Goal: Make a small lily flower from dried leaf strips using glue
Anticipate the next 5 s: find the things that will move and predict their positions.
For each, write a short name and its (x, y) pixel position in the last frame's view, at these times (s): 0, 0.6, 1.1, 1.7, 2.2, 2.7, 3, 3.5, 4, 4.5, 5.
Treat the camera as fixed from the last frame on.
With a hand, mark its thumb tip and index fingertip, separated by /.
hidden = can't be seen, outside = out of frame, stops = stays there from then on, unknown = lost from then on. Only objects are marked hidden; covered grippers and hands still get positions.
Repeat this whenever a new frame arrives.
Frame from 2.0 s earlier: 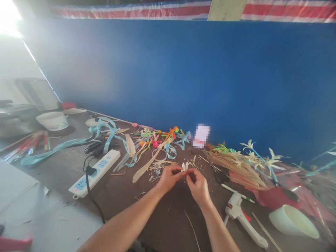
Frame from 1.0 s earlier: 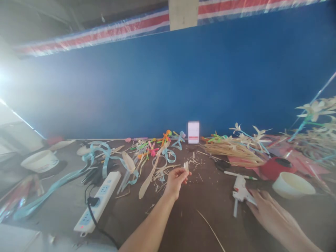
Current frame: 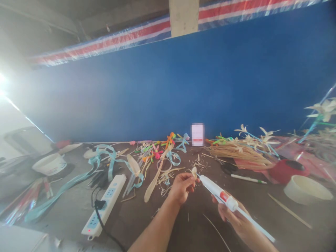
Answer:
small cream dried-leaf lily flower: (194, 172) (196, 173) (197, 174) (198, 175) stops
white hot glue gun: (220, 196) (222, 197) (224, 198) (225, 199) (225, 200) (226, 199) (225, 200) (225, 200) (220, 206) (218, 212) (216, 213)
right hand: (219, 203)/(214, 195) (223, 204)/(219, 194) (225, 207)/(220, 202) (227, 208)/(221, 198) (226, 209)/(221, 201) (227, 211)/(223, 203) (227, 211)/(223, 203) (226, 210)/(222, 203) (223, 215)/(219, 209) (226, 218)/(220, 212) (230, 223)/(219, 209)

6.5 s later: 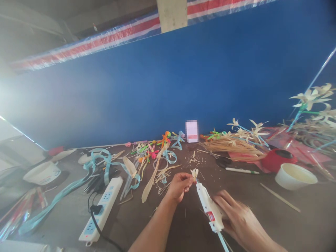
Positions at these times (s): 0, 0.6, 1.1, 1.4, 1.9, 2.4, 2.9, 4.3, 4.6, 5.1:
white hot glue gun: (211, 209) (211, 211) (211, 210) (211, 209) (214, 211) (242, 180) stops
right hand: (225, 218)/(213, 205) (225, 220)/(213, 207) (224, 220)/(214, 207) (224, 217)/(213, 206) (226, 219)/(217, 208) (252, 187)/(249, 175) (195, 175)/(193, 175) (198, 177)/(195, 177) stops

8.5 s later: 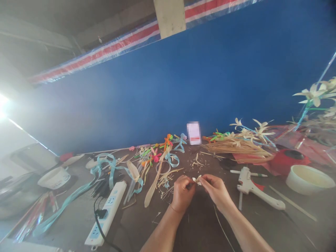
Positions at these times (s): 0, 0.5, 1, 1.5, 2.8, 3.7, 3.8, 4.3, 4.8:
small cream dried-leaf lily flower: (197, 180) (190, 174) (189, 173) (192, 175) (193, 178) (191, 176) (191, 176) (192, 177) (192, 180)
left hand: (193, 183)/(195, 186) (193, 180)/(193, 182) (193, 180)/(192, 181) (196, 182)/(196, 179) (197, 182)/(198, 185) (195, 181)/(196, 181) (195, 181)/(196, 181) (193, 180)/(196, 186) (196, 186)/(198, 187)
right hand: (200, 177)/(201, 185) (199, 178)/(196, 176) (196, 181)/(194, 181) (197, 180)/(197, 184) (197, 183)/(198, 186) (195, 180)/(194, 183) (196, 179)/(195, 182) (197, 181)/(194, 185) (197, 184)/(197, 189)

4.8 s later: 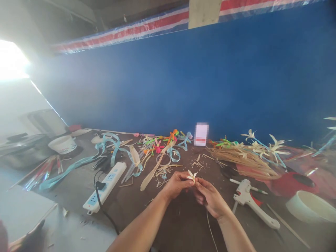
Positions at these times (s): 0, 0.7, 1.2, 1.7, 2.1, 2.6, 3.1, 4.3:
small cream dried-leaf lily flower: (192, 177) (196, 179) (197, 182) (198, 184) (199, 184) (197, 182) (192, 177) (190, 170)
left hand: (195, 183)/(196, 184) (197, 183)/(197, 184) (198, 183)/(199, 183) (199, 189)/(202, 188) (199, 186)/(202, 187) (198, 184)/(200, 186) (195, 181)/(197, 184) (193, 175)/(194, 178)
right hand: (196, 182)/(195, 186) (196, 182)/(196, 186) (197, 182)/(196, 184) (198, 186)/(199, 189) (197, 184)/(197, 186) (197, 183)/(198, 185) (197, 181)/(196, 182) (207, 182)/(206, 175)

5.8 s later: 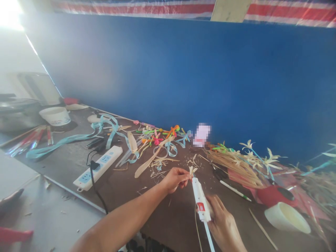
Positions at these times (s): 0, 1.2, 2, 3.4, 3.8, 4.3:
white hot glue gun: (202, 202) (196, 200) (193, 201) (196, 208) (201, 206) (202, 204)
right hand: (207, 213)/(204, 201) (206, 211)/(204, 195) (208, 212)/(202, 198) (209, 217)/(204, 203) (214, 218)/(209, 202) (211, 219)/(206, 204)

